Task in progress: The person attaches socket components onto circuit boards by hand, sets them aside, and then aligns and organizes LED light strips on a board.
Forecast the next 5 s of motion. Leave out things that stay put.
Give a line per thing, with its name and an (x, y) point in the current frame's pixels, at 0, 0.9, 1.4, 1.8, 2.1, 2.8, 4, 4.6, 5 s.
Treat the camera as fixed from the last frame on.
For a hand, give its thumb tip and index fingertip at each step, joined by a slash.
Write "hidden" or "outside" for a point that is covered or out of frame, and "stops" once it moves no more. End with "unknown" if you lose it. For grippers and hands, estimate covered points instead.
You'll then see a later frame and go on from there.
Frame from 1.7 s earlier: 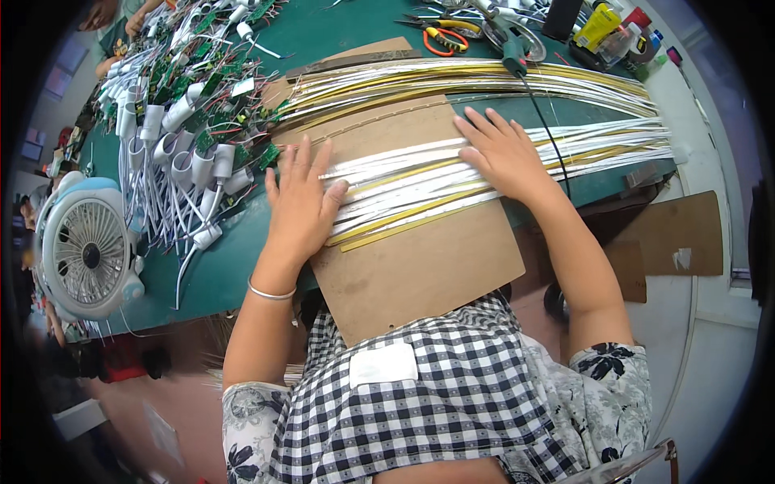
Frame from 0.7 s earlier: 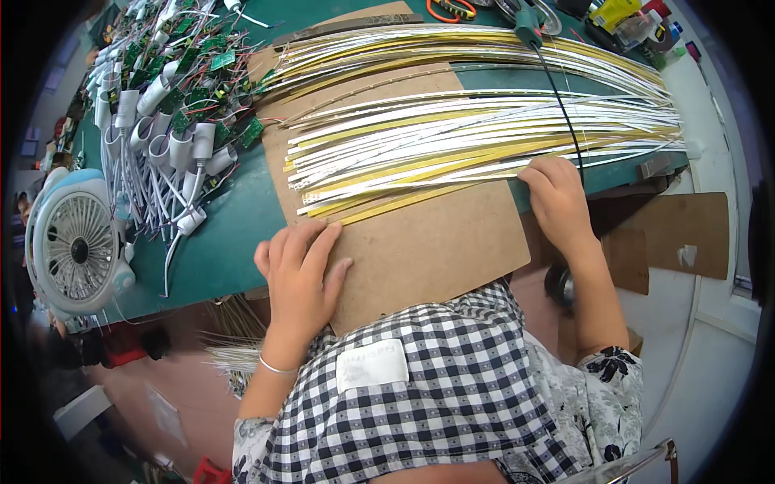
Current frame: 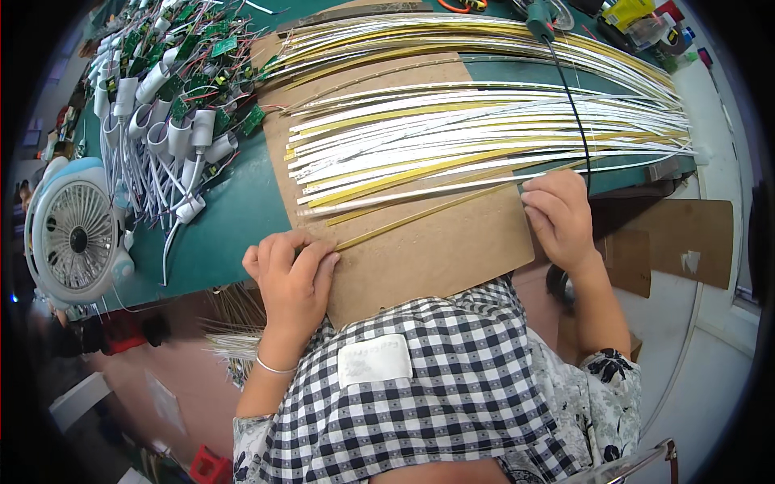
white and yellow LED strip: (430, 212) (447, 237) stops
white and yellow LED strip: (412, 194) (436, 207) (432, 231) (432, 231) (432, 231) (432, 231) (432, 231) (453, 229) (458, 224)
white and yellow LED strip: (418, 200) (418, 200) (418, 174) (424, 215) (423, 217) (423, 217) (442, 199) (451, 195) (451, 195)
white and yellow LED strip: hidden hidden hidden (410, 190) (409, 190) (428, 191) (428, 191) hidden hidden
left hand: (327, 256)/(324, 248) (327, 251)/(319, 239) (348, 235)/(342, 215) (338, 245)/(337, 229) (327, 227)/(327, 210) (326, 219)/(321, 204) (375, 283)/(356, 217) (359, 272)/(347, 231) (361, 260)/(364, 239)
right hand: (528, 206)/(530, 198) (516, 195)/(516, 186) (508, 167)/(512, 164) (509, 184)/(513, 175) (494, 173)/(494, 165) (508, 163)/(503, 155) (522, 207)/(519, 185) (519, 206)/(523, 200) (536, 202)/(532, 191)

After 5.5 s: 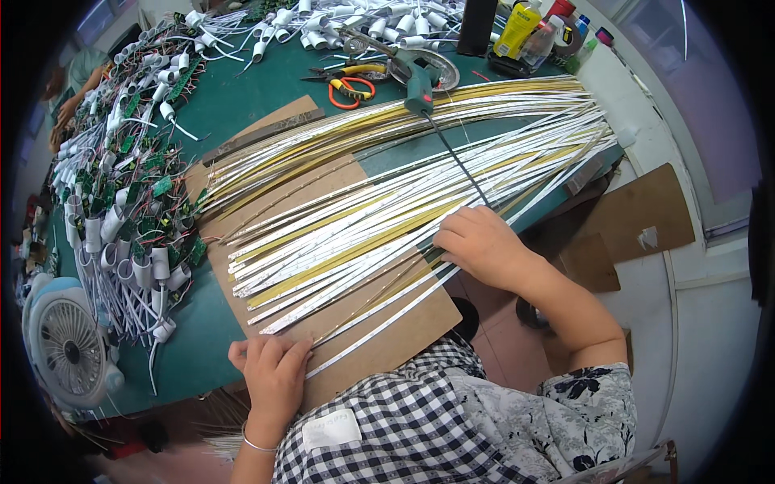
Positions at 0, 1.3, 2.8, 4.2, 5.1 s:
white and yellow LED strip: (394, 318) (394, 318) (394, 318) (392, 340) (381, 337)
left hand: (305, 354)/(306, 346) (338, 361)/(309, 310) (329, 352)/(300, 307) (299, 344)/(277, 302) (273, 326)/(266, 320)
right hand: (450, 254)/(442, 245) (544, 186)/(538, 177) (531, 171)/(528, 166) (452, 300)/(433, 262) (423, 231)/(423, 223)

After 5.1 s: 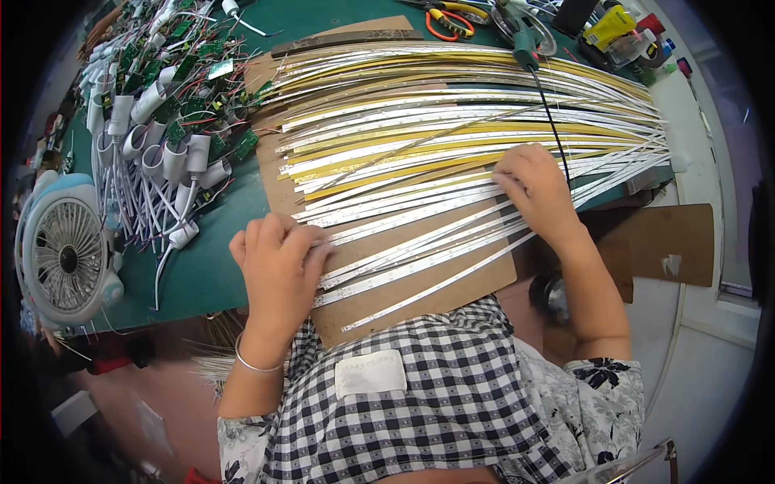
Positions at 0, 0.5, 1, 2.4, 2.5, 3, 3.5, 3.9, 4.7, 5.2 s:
bunch of white LED strips: (430, 242) (429, 232) (427, 237) (413, 225) stops
left hand: (319, 245)/(313, 237) (304, 237)/(300, 216) (341, 284)/(306, 205) (324, 300)/(319, 275) (331, 303)/(324, 270) (347, 317)/(318, 258) (325, 290)/(296, 209) (361, 305)/(316, 229) (340, 299)/(316, 252) (345, 308)/(339, 280)
right hand: (499, 180)/(501, 172) (510, 173)/(512, 173) (495, 237)/(497, 175) (501, 220)/(500, 218) (502, 218)/(502, 216) (495, 259)/(497, 210) (458, 264)/(460, 201) (458, 262)/(464, 198) (474, 211)/(465, 206) (472, 216)/(468, 209)

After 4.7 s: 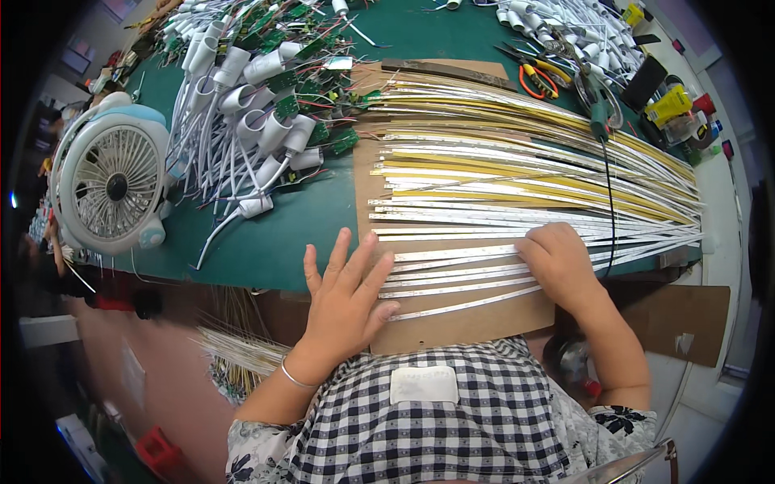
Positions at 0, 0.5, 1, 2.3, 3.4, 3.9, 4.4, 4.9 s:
left hand: (395, 308)/(386, 259) (398, 318)/(398, 291) (407, 308)/(405, 279) (396, 326)/(396, 284) (419, 267)/(422, 255) (422, 254)/(425, 250) (418, 262)/(421, 258) (417, 270)/(423, 236)
right hand: (531, 256)/(524, 249) (528, 259)/(527, 252) (524, 257)/(523, 250) (504, 303)/(512, 273) unknown

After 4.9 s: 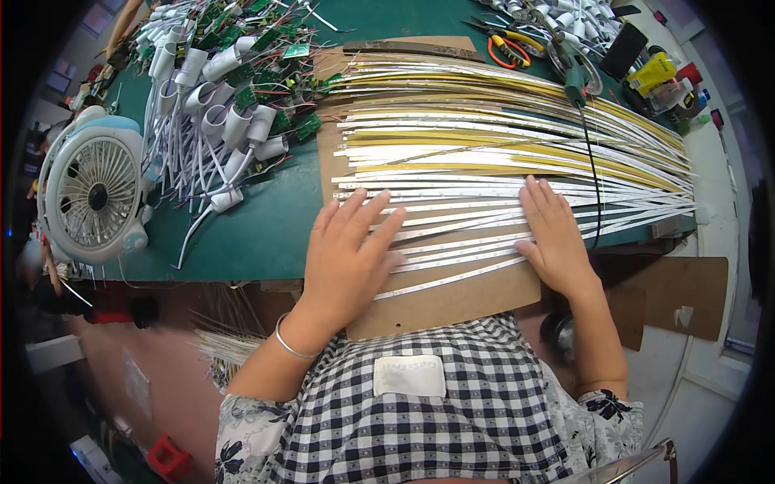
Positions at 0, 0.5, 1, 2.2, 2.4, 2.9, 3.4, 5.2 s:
white and yellow LED strip: (466, 275) (465, 284) (460, 300) (430, 301) stops
bunch of white LED strips: (463, 223) (462, 229) (458, 251) (441, 233) (432, 225) (435, 226) (437, 244) (440, 237)
left hand: (393, 253)/(395, 216) (408, 277)/(387, 204) (404, 305)/(401, 242) unknown
right hand: (516, 244)/(525, 192) (497, 251)/(508, 189) (491, 272)/(499, 210) (444, 263)/(447, 197) (440, 251)/(442, 189) (435, 229)/(436, 181) (426, 259)/(437, 197) (414, 259)/(421, 195)

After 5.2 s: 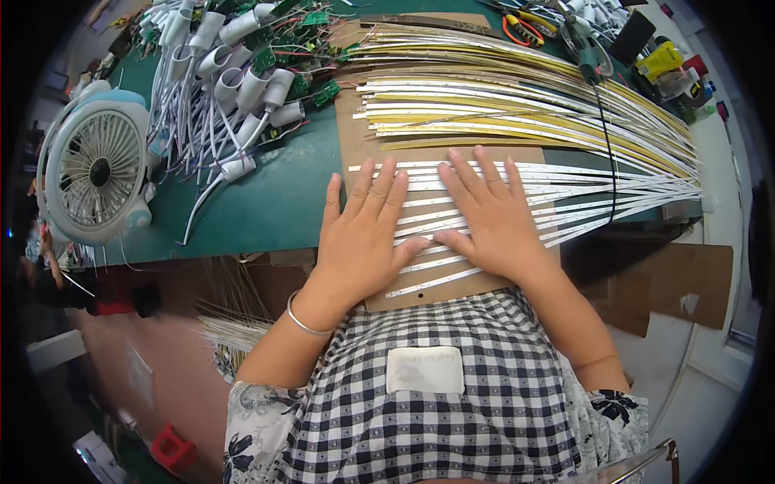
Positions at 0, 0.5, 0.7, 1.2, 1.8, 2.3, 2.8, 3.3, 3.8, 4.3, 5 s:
bunch of white LED strips: (466, 212) (509, 220) (517, 225) (507, 233) stops
white and yellow LED strip: (484, 144) (484, 144) (484, 144) (496, 153) (498, 197) (500, 191) (490, 202) (484, 191) (490, 185) (499, 175) (488, 179)
white and yellow LED strip: hidden hidden hidden hidden (492, 149) (492, 163) (489, 179) (490, 176) (496, 169) stops
left hand: (424, 241)/(402, 175) (448, 237)/(429, 171) (448, 249)/(429, 179) (452, 267)/(432, 191) (455, 274)/(432, 198) (440, 274)/(423, 196) (453, 275)/(432, 195) (451, 276)/(430, 201) (453, 273)/(433, 196) (440, 270)/(417, 197) (438, 270)/(419, 196)
right hand: (437, 236)/(445, 168) (443, 239)/(444, 176) (458, 245)/(453, 183) (562, 150)/(553, 139) (572, 146)/(567, 142) (538, 165)/(536, 157) (554, 188)/(547, 178) (554, 192)/(549, 176) (544, 192)/(543, 183) (515, 190)/(513, 179) (505, 176)/(497, 170)

